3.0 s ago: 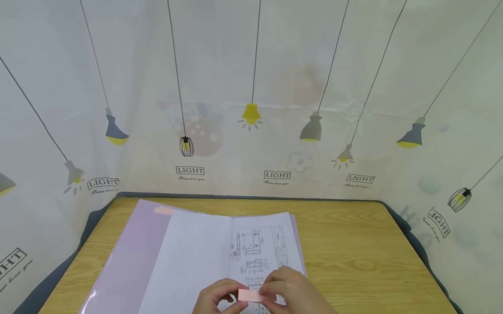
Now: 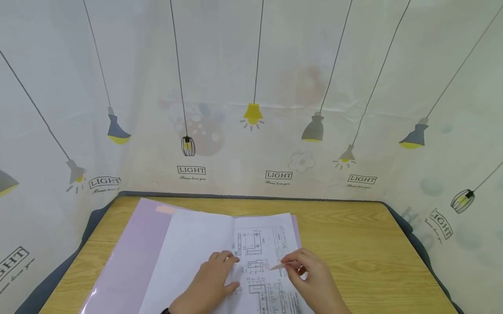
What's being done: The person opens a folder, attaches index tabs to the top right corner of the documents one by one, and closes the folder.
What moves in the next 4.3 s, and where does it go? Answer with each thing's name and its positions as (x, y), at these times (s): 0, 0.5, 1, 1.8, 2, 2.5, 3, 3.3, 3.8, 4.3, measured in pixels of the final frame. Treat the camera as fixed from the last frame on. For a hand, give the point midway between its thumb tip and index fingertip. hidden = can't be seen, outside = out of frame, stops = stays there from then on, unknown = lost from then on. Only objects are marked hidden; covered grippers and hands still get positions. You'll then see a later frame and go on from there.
pink index tab: (281, 266) (285, 267) (285, 238) (285, 217) (285, 218) (284, 221) hidden hidden hidden (288, 222)
left hand: (242, 267) (236, 258) stops
right hand: (283, 260) (280, 262) (285, 232) (285, 212) (286, 214) (286, 215) (286, 216) (286, 216) (287, 216) (293, 221)

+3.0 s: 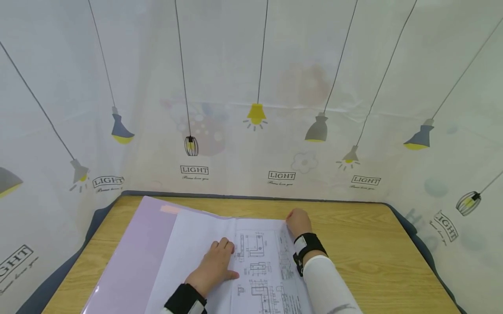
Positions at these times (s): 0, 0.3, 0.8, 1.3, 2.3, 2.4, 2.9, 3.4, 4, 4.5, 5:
left hand: (238, 258) (238, 258) (238, 258) (238, 259) (272, 242) (275, 238) (285, 235) (289, 234) stops
right hand: (288, 217) (289, 216) (289, 217) (295, 221) (296, 222) (295, 222) (295, 223) (296, 222) (296, 222) (295, 221) (303, 224)

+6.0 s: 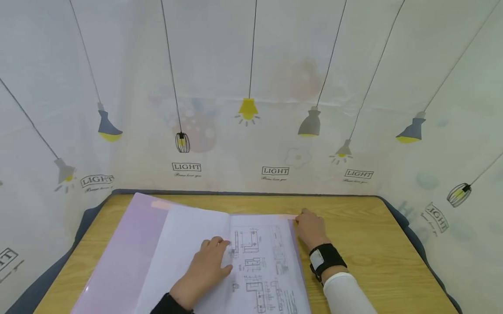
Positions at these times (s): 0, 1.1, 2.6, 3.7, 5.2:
pink index tab: (290, 217) (290, 214) (290, 214) hidden (161, 206)
white technical drawing sheet: (263, 263) (263, 263) hidden (233, 258) (192, 260)
left hand: (235, 251) (225, 262) unknown
right hand: (295, 218) (299, 227) (300, 251) stops

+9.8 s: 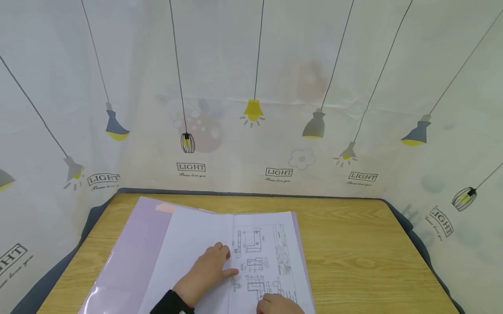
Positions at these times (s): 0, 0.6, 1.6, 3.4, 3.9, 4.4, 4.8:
pink index tab: hidden hidden (252, 281) (279, 259) (282, 260) (288, 266) (289, 263)
left hand: (236, 262) (257, 279) (254, 275) unknown

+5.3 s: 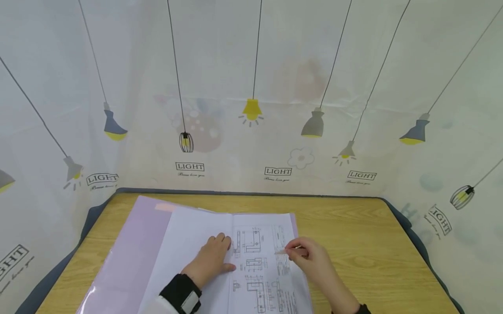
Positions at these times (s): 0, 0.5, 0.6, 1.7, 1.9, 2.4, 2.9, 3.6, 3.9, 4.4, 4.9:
pink index tab: (285, 250) (287, 219) (286, 218) (285, 219) (285, 219) hidden hidden (288, 220) stops
right hand: (285, 244) (286, 214) (286, 213) (286, 214) (286, 214) (286, 214) (288, 212) (293, 220) stops

